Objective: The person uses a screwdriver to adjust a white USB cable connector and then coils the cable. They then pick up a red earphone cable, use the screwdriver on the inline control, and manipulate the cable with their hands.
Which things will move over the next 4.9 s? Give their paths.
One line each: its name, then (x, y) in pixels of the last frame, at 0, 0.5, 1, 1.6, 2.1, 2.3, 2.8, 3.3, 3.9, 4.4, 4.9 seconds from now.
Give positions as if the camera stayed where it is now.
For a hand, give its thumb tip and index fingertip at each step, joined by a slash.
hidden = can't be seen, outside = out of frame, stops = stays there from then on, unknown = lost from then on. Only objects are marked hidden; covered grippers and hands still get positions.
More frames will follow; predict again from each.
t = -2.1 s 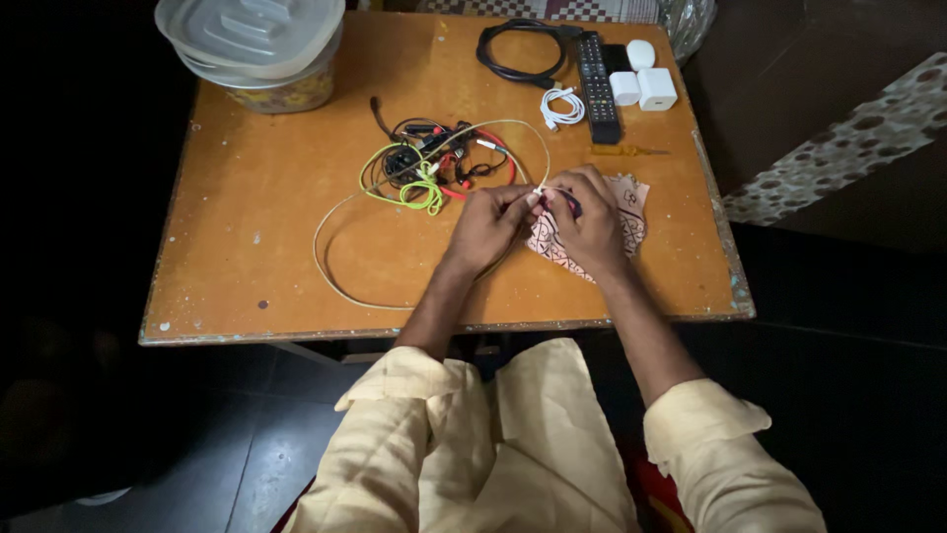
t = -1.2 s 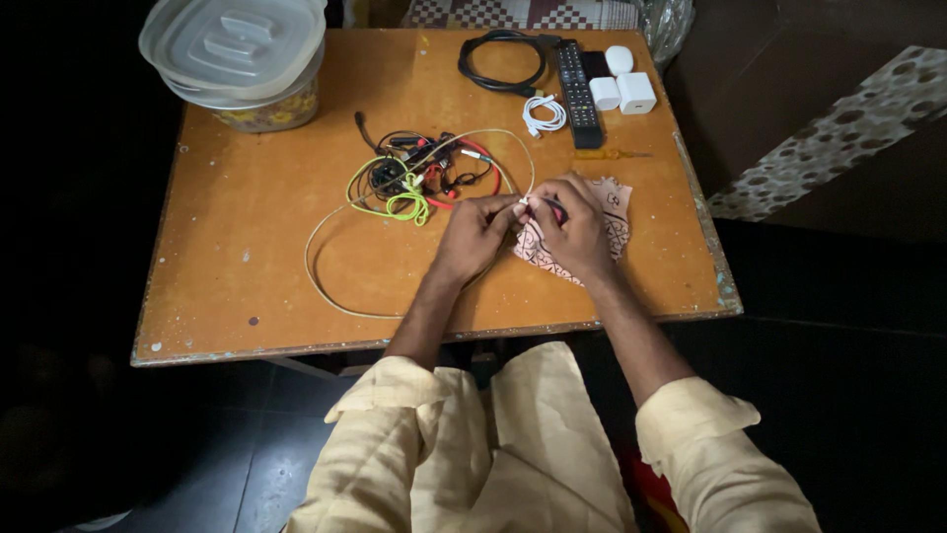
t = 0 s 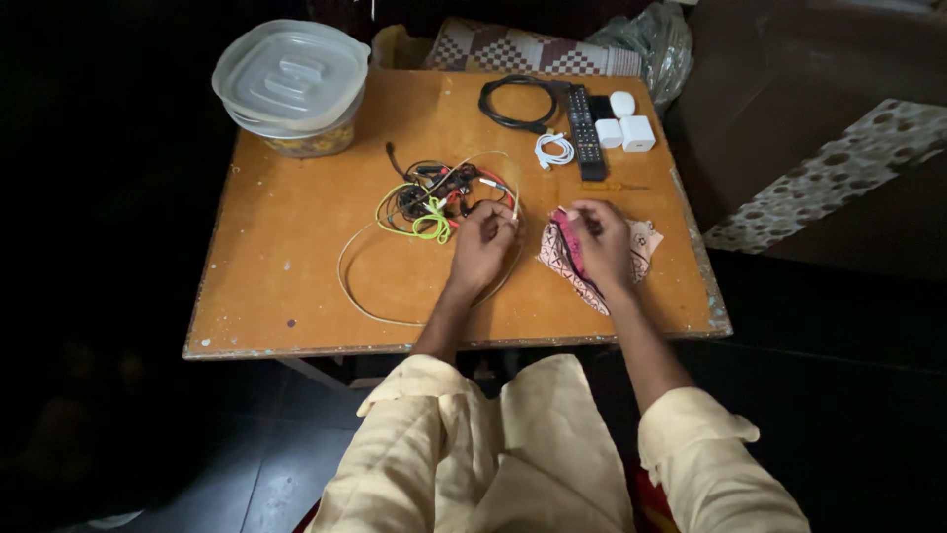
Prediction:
white USB cable: (339, 266) (343, 270) (345, 262) (338, 262) (324, 257) (322, 252) (316, 244) (315, 236) stops
yellow-handled screwdriver: (611, 187) (611, 187) (611, 187) (611, 187) (611, 187) (609, 179) (581, 154) (585, 147) (595, 153) (592, 168) (595, 172)
left hand: (511, 224)/(511, 221) (521, 233)/(524, 225) (508, 180)/(512, 176) (508, 194)/(505, 187) (511, 212)/(504, 193) (513, 224)/(506, 187) (525, 186)/(529, 188) (522, 182)/(527, 168) (526, 178)/(532, 164) (527, 185)/(525, 174) (527, 187)/(527, 178)
right hand: (571, 214)/(574, 206) (568, 220)/(566, 216) (571, 217)/(569, 215) (573, 219)/(570, 215) (612, 195)/(611, 176) (615, 187)/(613, 171) (582, 154)/(575, 146) (572, 147)/(559, 151) (569, 162)/(567, 159) (558, 172)/(559, 165) (554, 173)/(556, 171)

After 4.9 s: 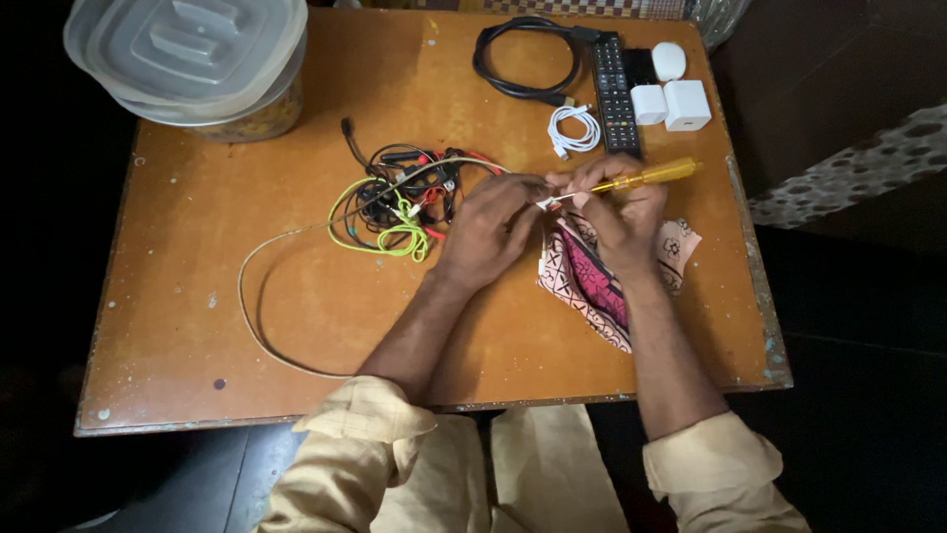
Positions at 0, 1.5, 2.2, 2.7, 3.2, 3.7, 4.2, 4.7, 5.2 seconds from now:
yellow-handled screwdriver: (630, 181) (598, 226) (601, 224) (602, 219) (603, 220) (640, 168) (634, 179) (627, 184) (650, 163)
left hand: (539, 208)/(540, 197) (530, 196)/(526, 182) (532, 195)/(526, 183) (532, 192)/(528, 176) (532, 193)/(527, 180) (537, 204)/(539, 192) (541, 206)/(541, 193) (538, 205)/(538, 196) (553, 199)/(536, 164)
right hand: (578, 191)/(582, 188) (558, 204)/(562, 195) (562, 200)/(565, 193) (567, 199)/(567, 195) (561, 196)/(563, 193) (587, 180)/(592, 152) (573, 184)/(586, 180) (568, 190)/(578, 187) (595, 154)/(606, 150)

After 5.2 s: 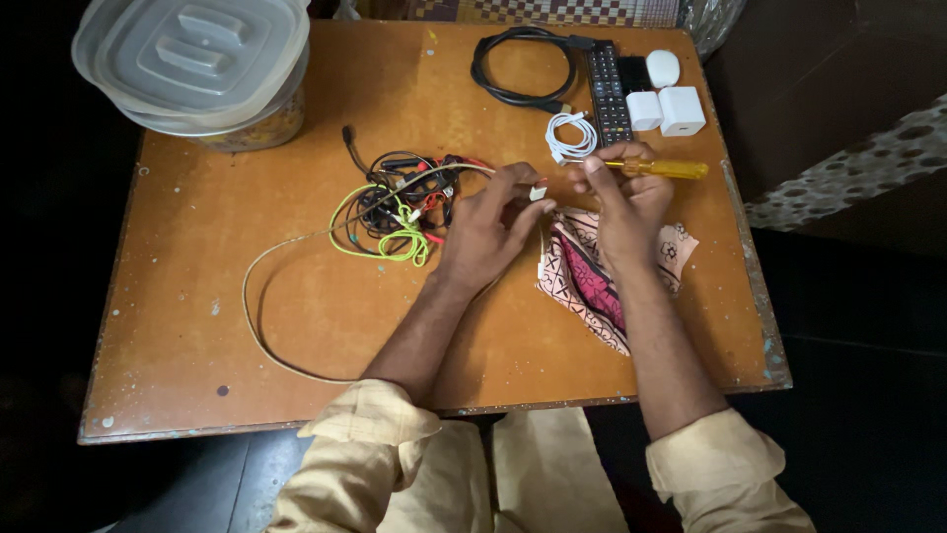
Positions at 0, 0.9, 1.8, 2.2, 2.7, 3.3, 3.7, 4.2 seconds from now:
yellow-handled screwdriver: (642, 167) (616, 210) (645, 176) (638, 183) (632, 170) (631, 166) (626, 169) (640, 171)
left hand: (549, 202)/(532, 169) (542, 202)/(530, 181) (532, 176)/(545, 166) (535, 180)/(550, 181) (530, 181)/(550, 183) (537, 186)/(554, 187) (536, 186)/(552, 182) (530, 176)/(546, 174)
right hand: (589, 160)/(600, 156) (563, 200)/(577, 196) (602, 166)/(594, 165) (589, 177)/(590, 161) (582, 182)/(590, 169) (577, 183)/(586, 171) (572, 186)/(581, 175) (587, 174)/(592, 165)

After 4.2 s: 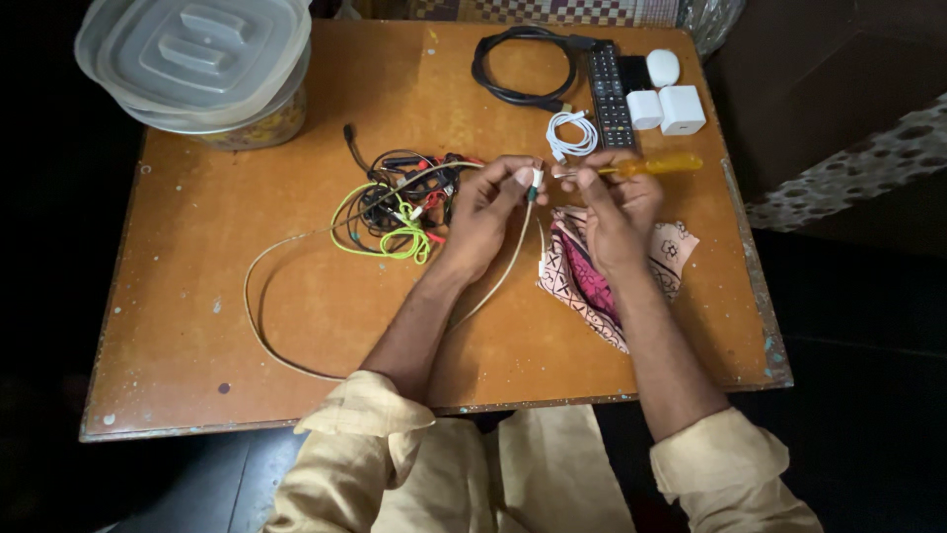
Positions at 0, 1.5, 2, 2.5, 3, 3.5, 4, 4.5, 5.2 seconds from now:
yellow-handled screwdriver: (636, 167) (626, 204) (623, 210) (620, 212) (624, 212) (619, 210) (604, 210) (608, 204) (608, 203)
left hand: (527, 174)/(543, 172) (536, 180)/(541, 160) (537, 186)/(543, 169) (536, 185)/(544, 169) (539, 189)/(546, 173) (541, 201)/(542, 161) stops
right hand: (583, 171)/(588, 162) (567, 194)/(576, 196) (568, 193)/(572, 189) (568, 197)/(570, 192) (569, 197)/(572, 195) (565, 191)/(571, 187) (557, 200)/(561, 192) stops

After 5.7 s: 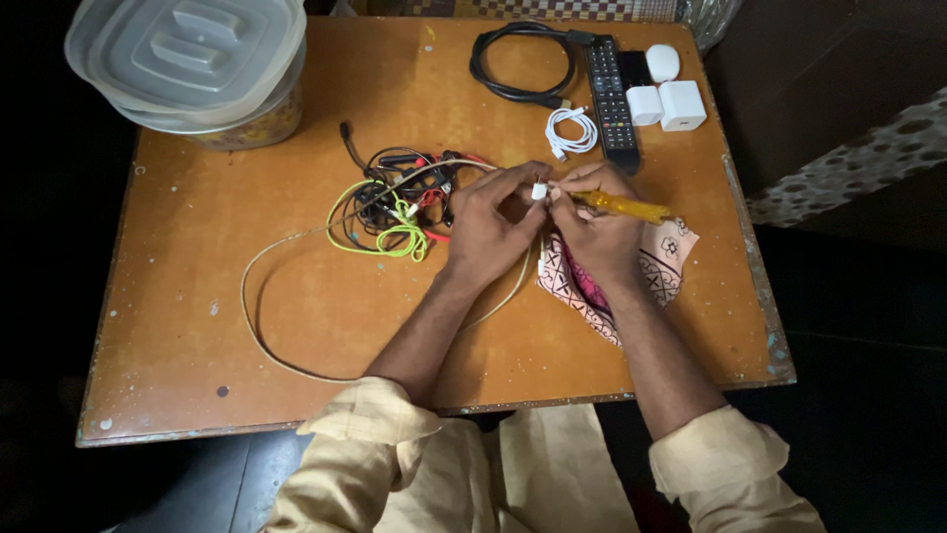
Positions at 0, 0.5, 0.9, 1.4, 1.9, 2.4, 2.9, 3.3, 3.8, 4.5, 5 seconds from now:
yellow-handled screwdriver: (608, 201) (605, 202) (599, 208) (600, 208) (597, 208) (607, 195) (607, 199) (605, 199) (597, 200) (624, 191) (623, 186)
left hand: (543, 201)/(541, 166) (541, 201)/(540, 167) (543, 201)/(542, 167) (542, 201)/(542, 166) (542, 204)/(540, 169) (537, 194)/(546, 155) (534, 196)/(523, 176) (535, 196)/(523, 177) (537, 195)/(520, 179) (539, 197)/(529, 171) (539, 192)/(535, 185)
right hand: (556, 195)/(570, 188) (549, 194)/(560, 187) (547, 192)/(560, 187) (550, 194)/(560, 190) (550, 197)/(557, 192) (554, 191)/(565, 186) (552, 190)/(561, 182) (549, 193)/(559, 187) (544, 196)/(554, 188) (572, 180)/(578, 170) (587, 165)/(584, 151)

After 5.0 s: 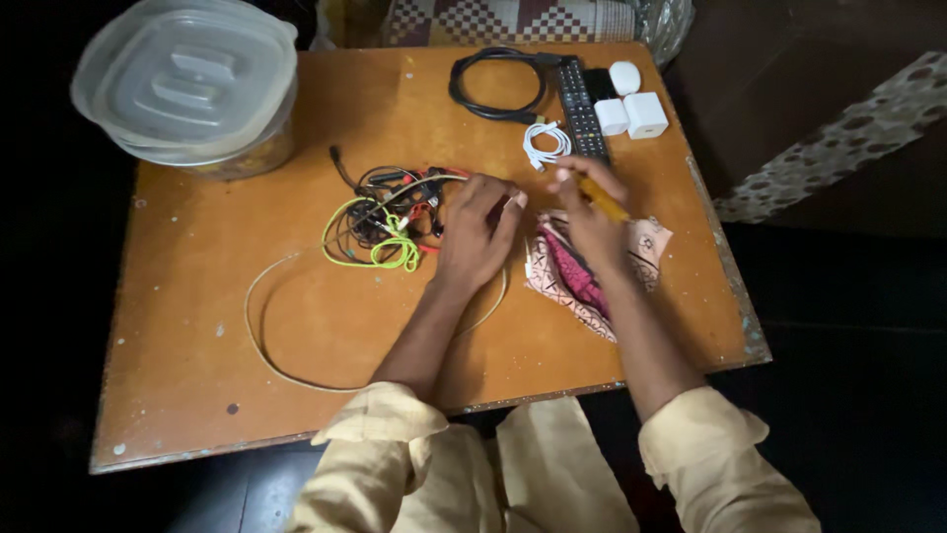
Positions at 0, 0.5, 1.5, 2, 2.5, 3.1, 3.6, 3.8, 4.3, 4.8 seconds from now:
white USB cable: (247, 302) (242, 305) (246, 308) (239, 316) (233, 312) (231, 310) (227, 304) (228, 301) (230, 306) (225, 299)
pink patterned cloth: (586, 275) (586, 275) (585, 304) (584, 284) (569, 306) (564, 310) (569, 285) (560, 302) (568, 296) (566, 306)
yellow-handled screwdriver: (595, 191) (636, 198) (621, 211) stops
left hand: (518, 200)/(514, 195) (514, 208)/(513, 185) (520, 221)/(522, 196) (520, 248)/(522, 231) (525, 265)/(526, 248) (522, 266)/(530, 244) (508, 245)/(512, 238) (513, 248)/(517, 238) (513, 241)/(516, 240) (522, 257)/(526, 248)
right hand: (561, 174)/(557, 162) (647, 196)/(645, 185) (543, 280)/(542, 255) (587, 226)/(585, 218) (546, 243)/(543, 236) (532, 256)/(537, 243) (570, 229)/(568, 226) (539, 245)/(541, 229) (563, 235)/(562, 227) (543, 250)/(545, 246)

